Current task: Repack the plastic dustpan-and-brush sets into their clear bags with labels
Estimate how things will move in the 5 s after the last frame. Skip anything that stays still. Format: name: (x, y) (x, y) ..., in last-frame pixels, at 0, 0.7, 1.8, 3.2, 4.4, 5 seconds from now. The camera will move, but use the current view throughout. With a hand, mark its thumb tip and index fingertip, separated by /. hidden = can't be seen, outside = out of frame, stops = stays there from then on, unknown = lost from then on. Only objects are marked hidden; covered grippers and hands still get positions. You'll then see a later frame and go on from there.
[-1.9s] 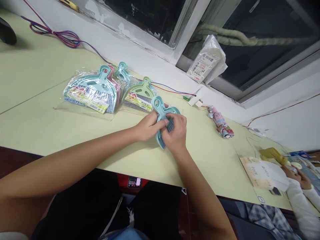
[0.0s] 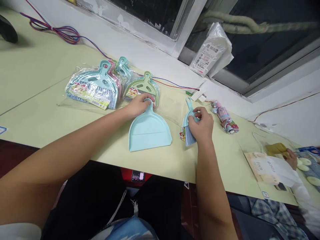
small light blue hand brush: (190, 124) (196, 133) (174, 131) (173, 132) (174, 134) (176, 134)
left hand: (151, 104)/(154, 102) (145, 108)/(149, 108) (143, 104)/(146, 105) (146, 102)/(150, 105) (147, 107)/(151, 109) (146, 107)/(152, 109)
right hand: (192, 118)/(193, 112) (199, 128)/(200, 126) (186, 119)/(181, 119) (178, 125)/(176, 123) (174, 126)/(175, 123) (176, 127)/(176, 124)

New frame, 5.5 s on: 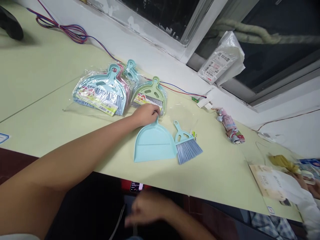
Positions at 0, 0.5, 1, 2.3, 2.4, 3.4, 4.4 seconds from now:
light blue plastic dustpan: (154, 142) (155, 143) (155, 141) (163, 138) (163, 140) (167, 147) (167, 146)
small light blue hand brush: (185, 143) (185, 143) (183, 143) (185, 137) (180, 140) (167, 145) (167, 144)
left hand: (155, 114)/(160, 116) (154, 113)/(159, 115) (154, 113)/(159, 115) (155, 113)/(159, 113) (156, 115)/(160, 114) (164, 127)/(166, 124) (162, 126)/(166, 124)

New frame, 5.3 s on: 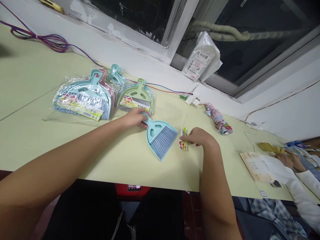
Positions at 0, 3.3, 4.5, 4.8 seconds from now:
colorful paper label: (183, 139) (166, 141) (162, 140) (162, 139)
left hand: (149, 120)/(150, 117) (174, 222)/outside (141, 113)/(136, 119) (141, 113)/(135, 119)
right hand: (180, 139)/(189, 140) (166, 133)/(165, 133) stops

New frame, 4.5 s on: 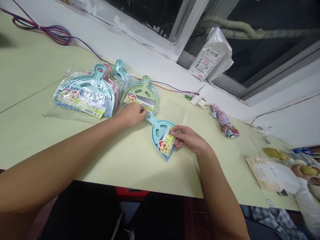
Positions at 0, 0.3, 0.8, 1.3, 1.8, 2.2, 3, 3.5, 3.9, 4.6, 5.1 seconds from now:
light blue plastic dustpan: (162, 136) (162, 136) (163, 136) (163, 136) (164, 136) (163, 136) (163, 136) (163, 133) (164, 134) (168, 140) (168, 140)
small light blue hand brush: (162, 134) (162, 134) (162, 134) (163, 134) (163, 134) (163, 134) (162, 134) (163, 132) (163, 132) (167, 138) (168, 138)
colorful paper label: (167, 141) (166, 141) (167, 141) (167, 141) (167, 141) (166, 140) (166, 143) (167, 136) (167, 138) (170, 148) (173, 150)
left hand: (146, 112)/(140, 118) (146, 112)/(139, 118) (146, 112)/(140, 119) (146, 112)/(139, 119) (146, 113)/(140, 120) (146, 113)/(140, 120) (148, 113)/(144, 116) (147, 114)/(145, 117) (146, 113)/(145, 118) (151, 117)/(149, 122) (151, 118)/(150, 122)
right hand: (171, 133)/(172, 133) (170, 134)/(171, 133) (170, 134)/(173, 133) (172, 134)/(174, 132) (171, 130)/(175, 133) (168, 132)/(173, 138) (171, 140)/(162, 134) (172, 132)/(168, 128) (171, 136)/(167, 126) (164, 136)/(162, 130) (164, 135)/(163, 131)

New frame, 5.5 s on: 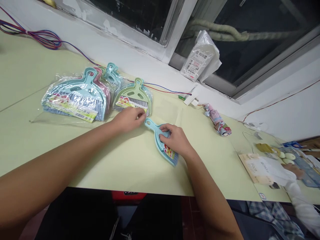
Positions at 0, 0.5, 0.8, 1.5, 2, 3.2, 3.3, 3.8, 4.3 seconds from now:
light blue plastic dustpan: (166, 142) (193, 135) (198, 136) (187, 140) (179, 143) (182, 149) (182, 149) (176, 146) (175, 145)
small light blue hand brush: (165, 140) (193, 134) (197, 135) (187, 138) (179, 141) (182, 147) (182, 148) (176, 145) (174, 144)
colorful paper label: (170, 150) (194, 141) (199, 141) (190, 147) (182, 148) (187, 155) (186, 155) (179, 153) (177, 152)
clear plastic bag: (167, 111) (168, 115) (169, 117) (165, 139) (158, 136) (159, 131) (161, 133) (154, 128) (154, 127)
left hand: (146, 115)/(143, 121) (157, 117)/(163, 112) (158, 113)/(159, 116) (172, 143)/(166, 143) (171, 150)/(161, 146) (159, 125)/(157, 131) (162, 128)/(159, 133) (147, 112)/(147, 113) (150, 117)/(152, 116)
right hand: (161, 135)/(159, 130) (191, 129)/(189, 124) (195, 131)/(194, 128) (185, 131)/(182, 126) (177, 136)/(174, 131) (180, 143)/(176, 139) (179, 142)/(175, 139) (174, 139)/(176, 136) (173, 139)/(172, 129)

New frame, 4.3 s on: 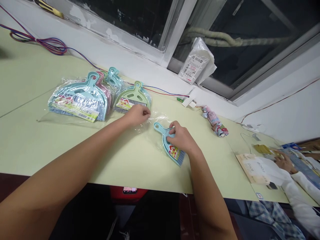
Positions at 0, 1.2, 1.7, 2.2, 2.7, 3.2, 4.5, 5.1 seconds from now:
light blue plastic dustpan: (172, 145) (167, 142) (166, 141) (161, 136) (160, 134) (159, 124) (128, 122) (131, 108)
small light blue hand brush: (171, 143) (167, 141) (165, 139) (160, 134) (160, 133) (159, 123) (128, 121) (131, 106)
colorful paper label: (174, 151) (170, 148) (168, 146) (164, 140) (163, 137) (162, 126) (128, 128) (128, 118)
clear plastic bag: (152, 127) (155, 128) (154, 129) (155, 131) (157, 133) (159, 125) (129, 126) (130, 110)
left hand: (149, 117)/(150, 117) (151, 124)/(152, 117) (148, 122)/(149, 118) (144, 117)/(146, 116) (145, 116)/(146, 119) (143, 109)/(142, 111) (131, 98)/(129, 100) (138, 84)/(140, 77)
right hand: (170, 138)/(170, 129) (164, 136)/(164, 128) (163, 134)/(163, 128) (168, 130)/(165, 130) (178, 122)/(174, 124) (175, 127)/(172, 129) (179, 128)/(180, 128) (179, 127)/(180, 128)

